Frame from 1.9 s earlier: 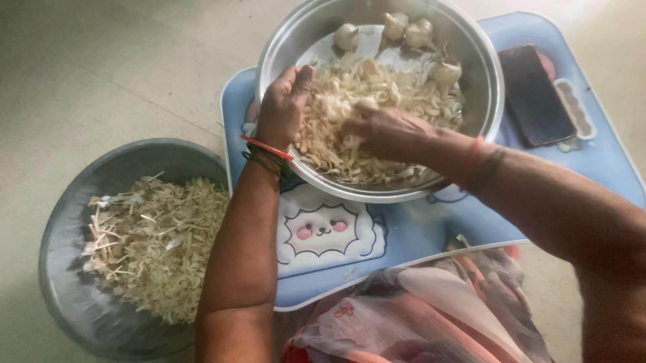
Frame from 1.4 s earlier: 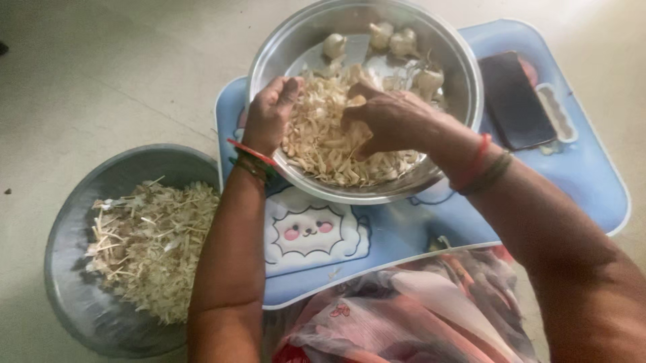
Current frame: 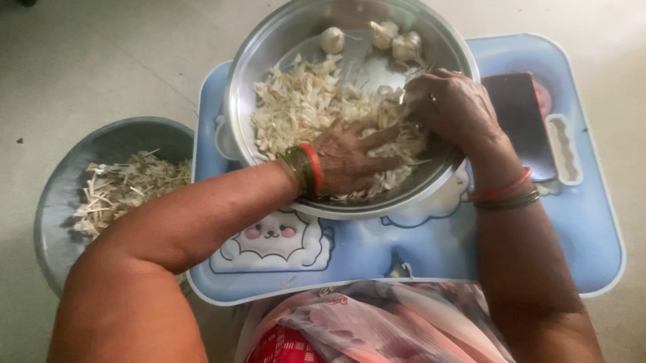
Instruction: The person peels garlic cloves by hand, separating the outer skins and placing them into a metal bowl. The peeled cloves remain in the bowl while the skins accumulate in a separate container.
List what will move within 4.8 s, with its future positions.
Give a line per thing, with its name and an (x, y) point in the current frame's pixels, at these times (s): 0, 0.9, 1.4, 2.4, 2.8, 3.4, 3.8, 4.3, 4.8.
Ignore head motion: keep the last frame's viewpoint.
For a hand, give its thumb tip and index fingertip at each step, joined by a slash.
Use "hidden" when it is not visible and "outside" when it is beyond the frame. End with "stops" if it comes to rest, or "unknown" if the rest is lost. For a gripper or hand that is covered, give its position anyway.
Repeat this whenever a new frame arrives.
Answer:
round steel bowl: (352, 101) (357, 100) (357, 100) (357, 100) (351, 74) (358, 77) (370, 80) (376, 79) (376, 79)
pile of garlic cloves and skins: (328, 119) (351, 133) (349, 130) (343, 117) (338, 115) (326, 115) (336, 121) (344, 106) (334, 113)
left hand: (368, 177)/(393, 162) (340, 84)/(352, 84) (338, 95)/(333, 72) (341, 130)/(351, 125) (297, 74)/(292, 52) (293, 69)/(289, 47) (295, 73)/(292, 52) (311, 151)/(306, 150) (298, 188)/(310, 185)
right hand: (413, 108)/(410, 91) (413, 132)/(421, 103) (373, 137)/(358, 105) (395, 130)/(398, 88) (335, 92)/(345, 53) (312, 150)/(282, 124) (297, 94)/(287, 71) (360, 47)/(368, 57) (378, 131)/(359, 122)

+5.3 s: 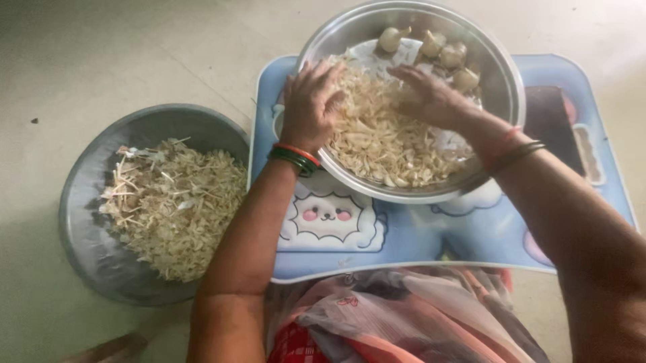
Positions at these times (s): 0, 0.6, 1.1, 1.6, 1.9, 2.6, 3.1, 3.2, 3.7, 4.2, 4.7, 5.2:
round steel bowl: (410, 102) (409, 88) (409, 90) (410, 90) (399, 96) (385, 104) (384, 106) (384, 106) (382, 107) (378, 103) stops
whole garlic bulb: (465, 80) (465, 80) (465, 80) (465, 80) (461, 78) (453, 75) (446, 91) (444, 94) (495, 59) (445, 74) (440, 67) (436, 76)
pile of garlic cloves and skins: (384, 131) (387, 118) (395, 115) (390, 122) (391, 127) (372, 126) (367, 132) (361, 129) (353, 122) (344, 129) stops
left hand: (343, 93)/(341, 62) (344, 87)/(322, 37) (349, 92)/(332, 45) (349, 91)/(334, 49) (401, 127)/(388, 70) (426, 118)/(404, 125) (443, 94)/(437, 64) (433, 109)/(439, 80) (498, 118)/(492, 102) (394, 99)/(399, 99) (420, 78)/(430, 65) (418, 84)/(426, 67)
right hand: (394, 108)/(386, 67) (352, 151)/(335, 135) (381, 155)/(349, 143) (377, 88)/(395, 98) (425, 116)/(422, 85) (478, 82)/(468, 70) (450, 98)/(444, 82) (450, 97)/(451, 80) (496, 67)/(513, 37) (443, 103)/(446, 66) (442, 85)/(438, 57) (426, 101)/(428, 66)

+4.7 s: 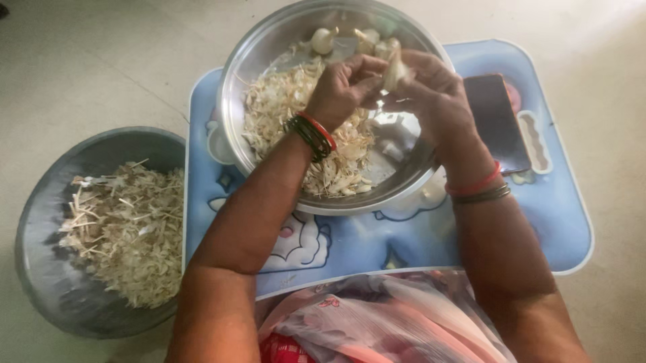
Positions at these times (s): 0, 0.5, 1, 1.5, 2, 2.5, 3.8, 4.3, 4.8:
whole garlic bulb: (396, 73) (392, 79) (380, 88) (390, 81) (386, 86) (386, 87) (391, 80) (384, 91) (382, 91)
left hand: (379, 80)/(387, 68) (377, 86)/(383, 70) (368, 87)/(370, 82) (363, 82)/(371, 78) (364, 86)/(373, 83) (374, 91)/(376, 87) (365, 81)/(376, 75) (371, 94)/(377, 86) (379, 95)/(377, 90)
right hand: (399, 83)/(393, 60) (387, 99)/(385, 68) (377, 109)/(378, 82) (385, 100)/(389, 75) (378, 107)/(386, 84) (375, 103)/(390, 85) (388, 100)/(389, 80) (372, 111)/(388, 93) (370, 109)/(390, 93)

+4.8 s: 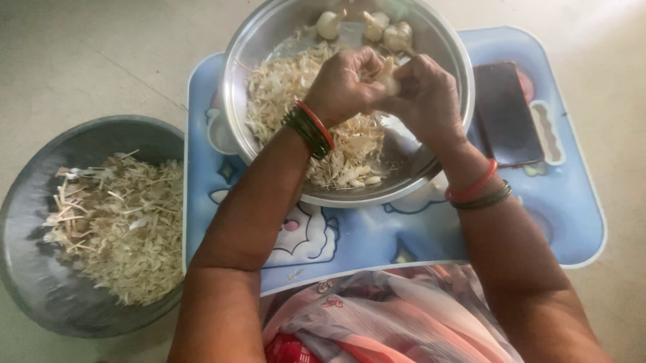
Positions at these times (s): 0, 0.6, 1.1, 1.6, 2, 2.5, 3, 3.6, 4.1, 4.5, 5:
whole garlic bulb: (388, 81) (395, 72) (395, 74) (396, 74) (397, 69) (397, 69) (396, 70) (400, 71) (403, 66) (396, 67) (396, 68)
left hand: (384, 84)/(382, 80) (373, 66)/(382, 64) (374, 82)/(379, 74) (374, 71)/(377, 70) (383, 81)/(378, 73) (374, 72)/(373, 70) (381, 67)/(375, 69) (390, 75)/(380, 74) (372, 67)/(382, 62) (383, 77)/(384, 74) (385, 70)/(385, 44)
right hand: (374, 99)/(395, 83) (392, 86)/(392, 73) (394, 91)/(393, 71) (396, 90)/(393, 69) (391, 86)/(391, 68) (392, 86)/(392, 74) (393, 86)/(387, 62) (388, 91)/(399, 77) (407, 76)/(401, 58) (393, 83)/(394, 69) (399, 81)/(392, 65)

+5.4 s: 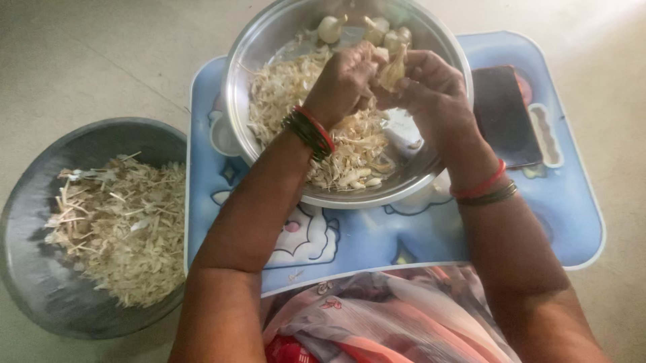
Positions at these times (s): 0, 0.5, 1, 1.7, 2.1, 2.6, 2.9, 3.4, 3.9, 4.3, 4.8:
whole garlic bulb: (393, 71) (398, 65) (393, 65) (381, 73) (382, 79) (391, 71) (403, 68) (405, 68) (387, 61) stops
left hand: (375, 67)/(385, 55) (384, 61)/(381, 64) (385, 63)/(382, 64) (374, 77)/(378, 76) (368, 72)/(376, 70) (394, 73)/(383, 73) (381, 72)/(390, 69) (380, 72)/(387, 73) (389, 69)/(384, 69) (388, 67)/(380, 71) (387, 63)/(379, 67)
right hand: (400, 80)/(392, 65) (411, 75)/(399, 55) (392, 86)/(396, 66) (384, 93)/(387, 77) (382, 91)/(385, 78) (389, 88)/(393, 78) (400, 85)/(401, 76) (410, 77)/(413, 71) (387, 85)/(393, 80) (391, 85)/(392, 76) (393, 82)/(396, 75)

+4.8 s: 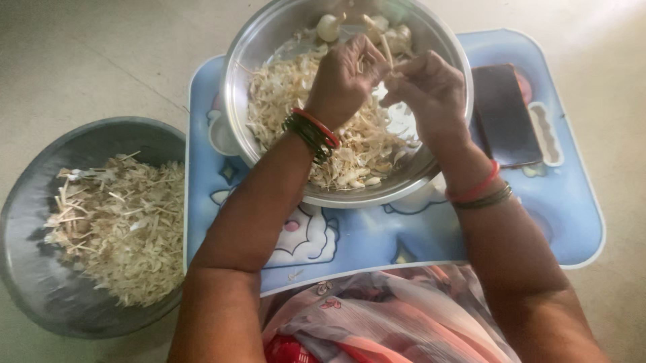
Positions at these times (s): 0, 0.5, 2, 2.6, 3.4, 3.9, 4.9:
whole garlic bulb: (398, 38) (398, 38) (418, 75) (401, 56) (395, 73) (392, 75) (405, 74)
left hand: (386, 61)/(378, 64) (394, 53)/(401, 49) (165, 127)/(128, 111) (396, 77)/(391, 59) (378, 90)/(388, 64) (368, 77)/(383, 64) (375, 74)/(376, 59)
right hand: (392, 79)/(395, 72) (399, 72)/(404, 57) (426, 75)/(421, 62) (400, 75)/(401, 40) (392, 92)/(394, 61) (392, 91)/(397, 63) (405, 86)/(404, 57)

